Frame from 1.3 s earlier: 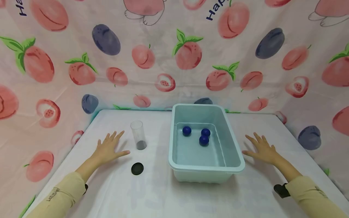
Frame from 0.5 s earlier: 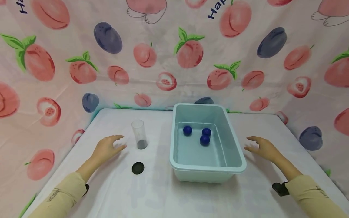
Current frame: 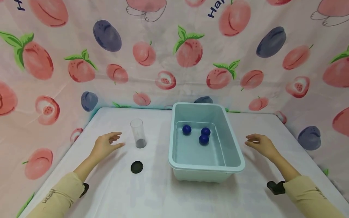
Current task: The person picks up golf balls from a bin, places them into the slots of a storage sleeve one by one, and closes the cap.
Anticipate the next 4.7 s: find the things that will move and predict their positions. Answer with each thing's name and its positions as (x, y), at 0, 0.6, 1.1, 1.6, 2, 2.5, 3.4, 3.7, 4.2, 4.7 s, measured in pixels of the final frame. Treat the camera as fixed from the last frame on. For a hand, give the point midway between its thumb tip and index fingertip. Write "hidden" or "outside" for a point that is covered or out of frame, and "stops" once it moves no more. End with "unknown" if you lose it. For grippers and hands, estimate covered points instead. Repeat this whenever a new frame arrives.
clear plastic sleeve tube: (139, 133) (139, 133) (139, 133) (139, 134) (139, 133) (139, 133) (140, 132) (142, 130) (145, 129) (145, 130)
left hand: (124, 139) (130, 133) (135, 130) (140, 128) (142, 127) (142, 127) (144, 124) (145, 123) (149, 122) (151, 123)
right hand: (246, 141) (245, 131) (246, 124) (240, 117) (231, 111) (222, 105) (206, 108) (202, 115) (196, 122) (198, 126)

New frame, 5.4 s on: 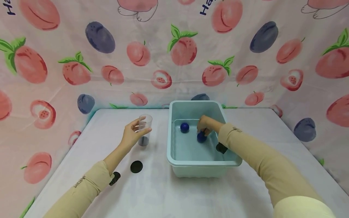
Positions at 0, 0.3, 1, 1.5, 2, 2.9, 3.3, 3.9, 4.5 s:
clear plastic sleeve tube: (145, 130) (145, 131) (144, 132) (146, 130) (148, 128) (150, 128) stops
blue golf ball: (202, 137) (199, 140) (195, 136) (194, 125) (191, 119) (173, 109) (167, 109) (163, 111) (147, 136)
left hand: (149, 123) (150, 124) (150, 125) (152, 124) (155, 121) (157, 118) stops
right hand: (198, 131) (198, 136) (193, 136) (191, 123) (189, 116) (174, 105) (167, 104) (163, 106) (170, 106)

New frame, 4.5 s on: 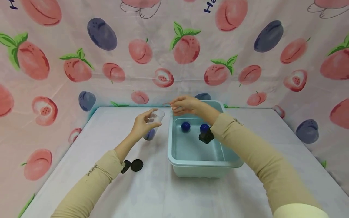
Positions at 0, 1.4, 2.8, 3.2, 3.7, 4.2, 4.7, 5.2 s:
clear plastic sleeve tube: (154, 125) (152, 127) (149, 131) (150, 131) (151, 130) (154, 130) (154, 128) (154, 125)
blue golf ball: (149, 134) (148, 137) (145, 140) (145, 141) (147, 140) (150, 139) (150, 137) (150, 134)
blue golf ball: (185, 127) (185, 127) (185, 129) (182, 133) (183, 132) (185, 125) (184, 119) (181, 114)
left hand: (161, 116) (158, 118) (156, 122) (156, 122) (158, 122) (161, 121) (161, 119) (161, 117)
right hand: (172, 105) (188, 115) (186, 126) (181, 130) (181, 130) (184, 123) (185, 116) (182, 110)

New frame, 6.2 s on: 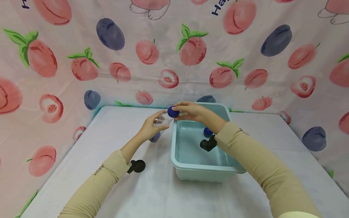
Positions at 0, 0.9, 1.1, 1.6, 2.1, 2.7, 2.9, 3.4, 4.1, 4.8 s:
clear plastic sleeve tube: (161, 127) (160, 128) (159, 128) (156, 128) (153, 128) (152, 128) (152, 128) (153, 129) (152, 130) (154, 129)
blue golf ball: (155, 137) (153, 137) (153, 138) (150, 137) stops
blue golf ball: (173, 112) (157, 128) (157, 127) (154, 127) stops
left hand: (169, 118) (167, 120) (166, 119) (164, 119) (161, 119) (159, 119) (159, 119) (160, 120) (160, 122) (162, 120)
right hand: (174, 108) (180, 108) (185, 109) (196, 109) (202, 114) (205, 117) (205, 119) (207, 122) (205, 129) (205, 128)

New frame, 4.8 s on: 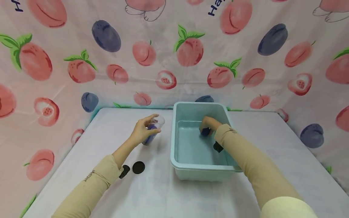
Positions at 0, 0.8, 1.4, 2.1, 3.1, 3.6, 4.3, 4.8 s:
clear plastic sleeve tube: (153, 130) (156, 128) (158, 126) (162, 125) (163, 125) (162, 126) (160, 128) (152, 129)
blue golf ball: (148, 139) (152, 137) (153, 136) (157, 134) (159, 134) (158, 135) (157, 137) (151, 138)
blue golf ball: (152, 130) (155, 128) (157, 126) (161, 125) (162, 125) (162, 126) (160, 130) (152, 131)
blue golf ball: (205, 131) (201, 124) (198, 120) (190, 114) (174, 110) (171, 110) (163, 122) (153, 122)
left hand: (161, 121) (164, 119) (165, 117) (169, 118) (170, 117) (169, 117) (166, 122) (156, 121)
right hand: (203, 128) (198, 121) (196, 116) (188, 109) (174, 105) (173, 105) (170, 106) (156, 128)

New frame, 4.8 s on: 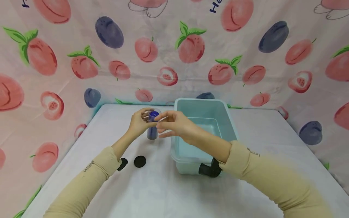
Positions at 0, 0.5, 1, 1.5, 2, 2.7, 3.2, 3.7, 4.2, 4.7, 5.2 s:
clear plastic sleeve tube: (153, 125) (143, 128) (140, 129) (135, 133) (135, 134) (135, 133) (135, 133) (135, 133) (135, 131) (134, 127) (135, 133)
black round cap: (140, 161) (140, 161) (140, 161) (139, 162) (137, 163) (137, 162) (139, 162) (137, 162) (136, 156) (139, 149) (138, 137)
blue golf ball: (152, 134) (143, 136) (141, 137) (138, 141) (137, 141) (137, 141) (137, 141) (137, 141) hidden hidden hidden
blue golf ball: (153, 127) (143, 130) (140, 131) (135, 135) (135, 136) (135, 135) (135, 136) (135, 135) hidden hidden hidden
blue golf ball: (154, 116) (142, 121) (137, 122) (133, 126) stops
left hand: (157, 117) (146, 119) (141, 120) (137, 124) (136, 126) stops
right hand: (158, 123) (143, 154) (138, 156) (138, 161) (139, 163) (139, 163) (140, 161) (138, 164) (136, 155) (140, 151) (139, 139)

